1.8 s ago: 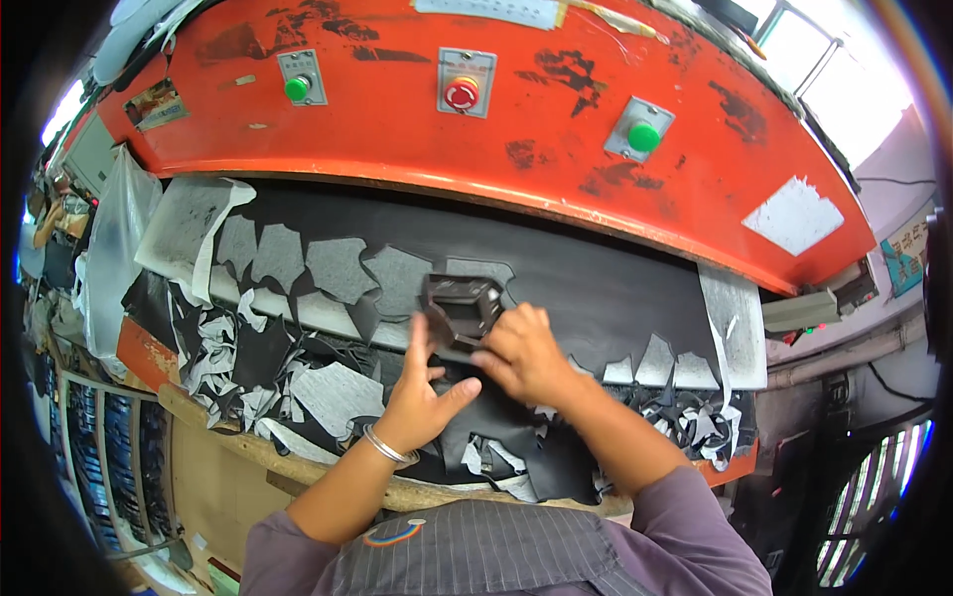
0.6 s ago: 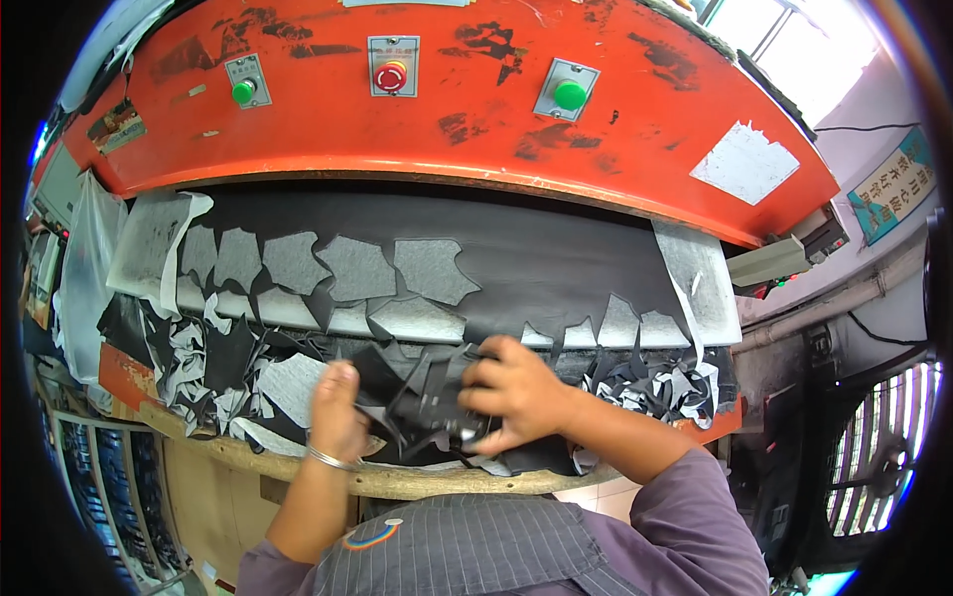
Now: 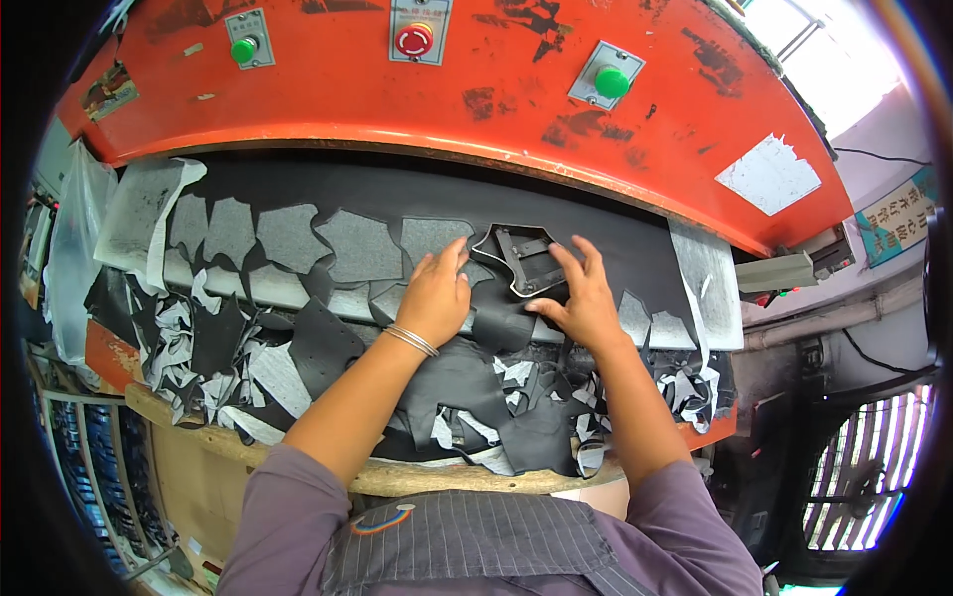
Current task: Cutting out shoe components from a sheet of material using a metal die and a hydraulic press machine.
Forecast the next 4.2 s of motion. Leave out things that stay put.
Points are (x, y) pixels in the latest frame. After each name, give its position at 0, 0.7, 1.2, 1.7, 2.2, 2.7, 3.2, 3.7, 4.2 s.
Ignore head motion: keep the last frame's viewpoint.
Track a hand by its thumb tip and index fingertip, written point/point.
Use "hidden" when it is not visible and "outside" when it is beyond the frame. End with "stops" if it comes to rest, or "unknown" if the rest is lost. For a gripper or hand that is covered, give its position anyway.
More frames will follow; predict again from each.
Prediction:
metal cutting die: (521, 258) (532, 254) (534, 261) (534, 261) (534, 261) (534, 261) (545, 253) (590, 388) (610, 284)
sliding press table with wooden handle: (417, 331) (417, 331) (417, 331) (417, 331) (406, 320) (459, 333) (557, 334) stops
left hand: (462, 278)/(461, 241) (466, 274)/(465, 222) (439, 269)/(432, 225) (167, 148)/(182, 168) (446, 463)/(442, 440) (481, 475)/(472, 452) (492, 319)/(507, 312) (567, 386)/(543, 349) (485, 379)/(466, 356)
right hand: (534, 303)/(561, 250) (557, 299)/(572, 255) (569, 296)/(603, 249) (635, 201)/(654, 210) (490, 462)/(491, 439) (510, 336)/(538, 312) (542, 284)/(534, 268) (602, 443)/(582, 394) (616, 341)/(610, 306)

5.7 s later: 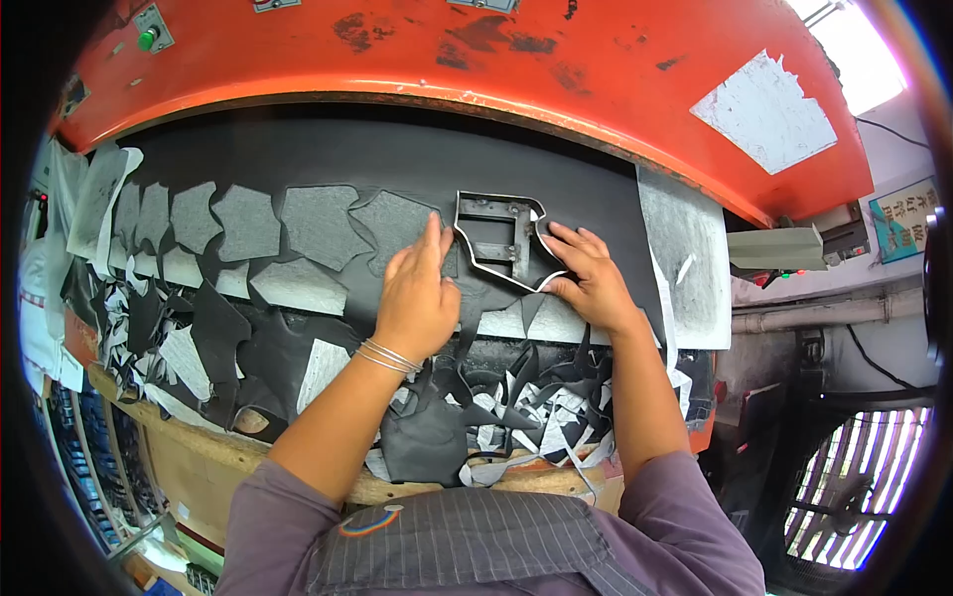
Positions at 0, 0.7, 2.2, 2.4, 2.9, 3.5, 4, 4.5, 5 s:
metal cutting die: (503, 238) (504, 246) hidden hidden (493, 233) (538, 428) (542, 434) (568, 228) (569, 233)
sliding press table with wooden handle: (402, 328) (402, 328) (374, 274) (379, 271) (403, 321) stops
white-backed cut shoe piece: hidden hidden hidden hidden hidden hidden (455, 407) (385, 407) (385, 407)
left hand: (443, 285)/(430, 217) (442, 288)/(434, 221) (378, 438)/(363, 427) (374, 431)/(356, 428) (458, 356)/(449, 325) (522, 451)/(521, 386) (429, 394)/(427, 380) (510, 320)/(491, 284) (542, 313)/(533, 266)
right hand: (542, 289)/(544, 236) (546, 302)/(539, 251) (449, 453)/(452, 423) (458, 457)/(457, 420) (489, 291)/(504, 283) (558, 459)/(555, 420) (564, 400)/(563, 377) (590, 230)/(597, 239) (568, 285)/(606, 216)

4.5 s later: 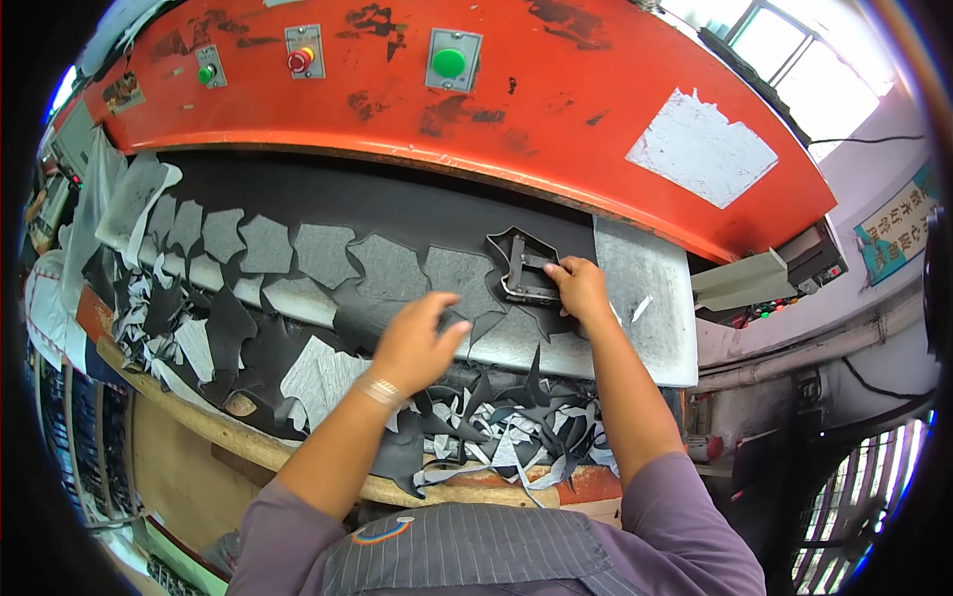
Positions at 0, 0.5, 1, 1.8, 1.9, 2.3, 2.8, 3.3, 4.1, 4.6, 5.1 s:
metal cutting die: (526, 267) (522, 267) (522, 266) hidden hidden hidden (517, 267) (505, 317) (583, 297) (580, 311) (580, 319)
sliding press table with wooden handle: (372, 346) (372, 346) (372, 346) (372, 346) (372, 346) (363, 317) (374, 341) (414, 370) stops
left hand: (462, 330)/(450, 302) (497, 335)/(490, 294) (499, 341)/(497, 305) (144, 161)/(131, 142) (149, 204)/(145, 178) (353, 469)/(344, 459) (354, 445)/(347, 443) (485, 389)/(462, 338) (486, 377)/(478, 341) (541, 359)/(540, 329) (532, 342)/(532, 324)
right hand: (546, 270)/(555, 279) (524, 315)/(558, 255) (526, 311)/(558, 258) (399, 154)/(440, 135) (389, 245)/(431, 228) (438, 497)/(450, 464) (489, 375)/(499, 341) (504, 373)/(520, 342) (554, 330)/(572, 322) (576, 359)/(613, 312) (568, 310)/(563, 305)

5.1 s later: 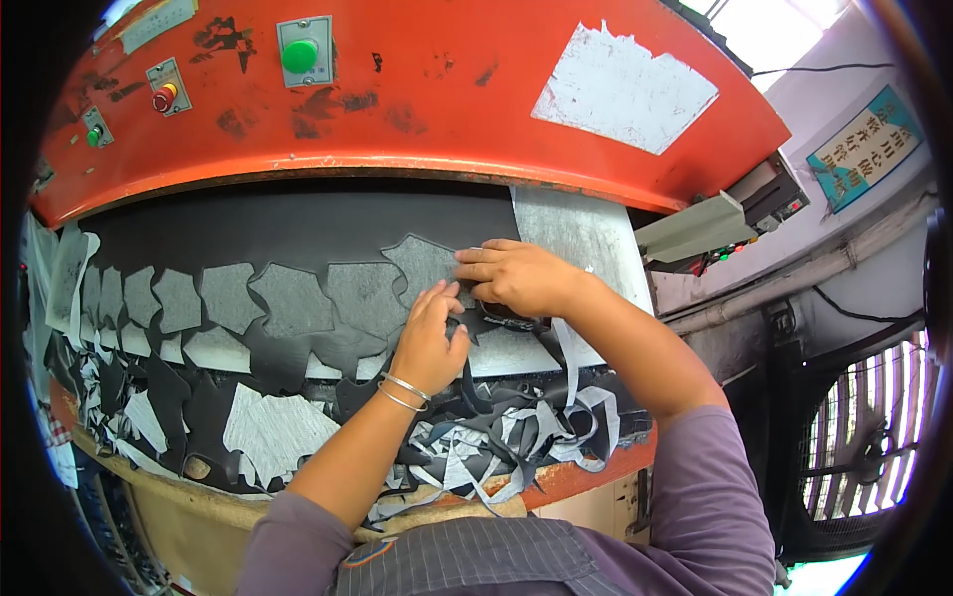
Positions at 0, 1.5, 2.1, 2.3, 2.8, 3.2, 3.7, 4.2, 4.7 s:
metal cutting die: (506, 298) (499, 263) (511, 279) (512, 283) (508, 285) (502, 279) (485, 293) (507, 290) (528, 290)
left hand: (460, 331)/(455, 311) (446, 300)/(457, 279) (447, 305)/(461, 292) (449, 306)/(462, 294) (451, 332)/(460, 317) (447, 330)/(456, 310) (440, 314)/(443, 295) (449, 314)/(453, 308) (465, 335)/(471, 327)
right hand: (493, 289)/(487, 283) (506, 325)/(541, 253) (529, 257)/(521, 234) (528, 266)/(529, 242) (526, 346)/(542, 252) (517, 340)/(539, 269) (471, 279)/(444, 271) (492, 277)/(480, 276) (555, 301)/(557, 309)

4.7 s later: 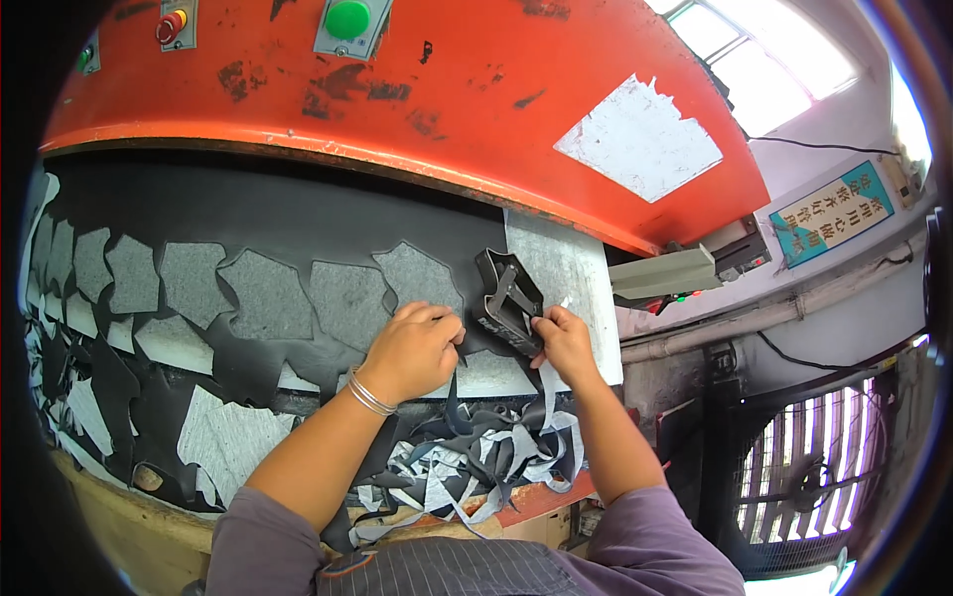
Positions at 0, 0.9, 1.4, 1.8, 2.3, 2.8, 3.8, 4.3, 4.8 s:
metal cutting die: (509, 302) (501, 303) (498, 301) (499, 303) (509, 300) (486, 286) (486, 285) hidden hidden
left hand: (447, 344)/(453, 336) (445, 364)/(451, 340) (443, 366)/(451, 341) (430, 307)/(438, 280) (431, 303)/(449, 276) (390, 293)/(412, 261) (404, 281)/(419, 253) unknown
right hand: (533, 316)/(534, 324) (513, 362)/(546, 312) (514, 362)/(546, 313) (518, 364)/(554, 310) (527, 361)/(560, 309) (498, 350)/(552, 288) (496, 337)/(541, 286) (367, 388)/(414, 291) (331, 485)/(345, 425)

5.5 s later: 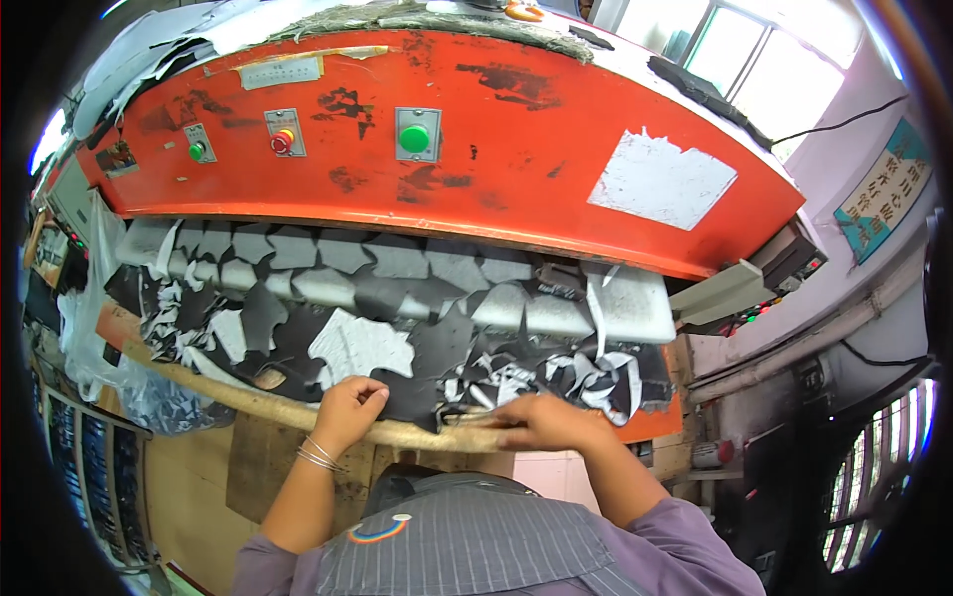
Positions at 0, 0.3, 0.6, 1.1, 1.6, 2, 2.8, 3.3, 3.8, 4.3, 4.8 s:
metal cutting die: (560, 280) (549, 280) (586, 294) (536, 437) (477, 450) hidden hidden hidden hidden hidden hidden
sliding press table with wooden handle: (395, 320) (331, 336) stops
black cut shoe piece: (262, 316) (262, 316) (262, 316) (262, 316) (262, 316) (262, 316) (198, 353) (182, 322) (182, 314) (144, 368) (227, 467)
black cut shoe piece: hidden hidden hidden (513, 445) (454, 455) (377, 438) (362, 373) (390, 400) (432, 356) (309, 359) (265, 457)
left hand: (389, 398)/(386, 392) (439, 378)/(419, 339) (438, 397)/(434, 376) (525, 445)/(517, 430) (451, 451)/(440, 443) (246, 360)/(237, 357) (222, 368)/(185, 320) (188, 322)/(185, 316) (186, 317)/(182, 310) (164, 377)/(157, 358) (238, 462)/(237, 449)
right hand: (506, 434)/(501, 400) (543, 314)/(556, 271) (578, 324)/(585, 296) (545, 465)/(514, 411) (487, 482)/(477, 423) (395, 433)/(407, 373) (373, 359)/(381, 358) (391, 389)/(408, 378) (448, 367)/(457, 351) (329, 375)/(334, 351) (257, 439)/(246, 416)

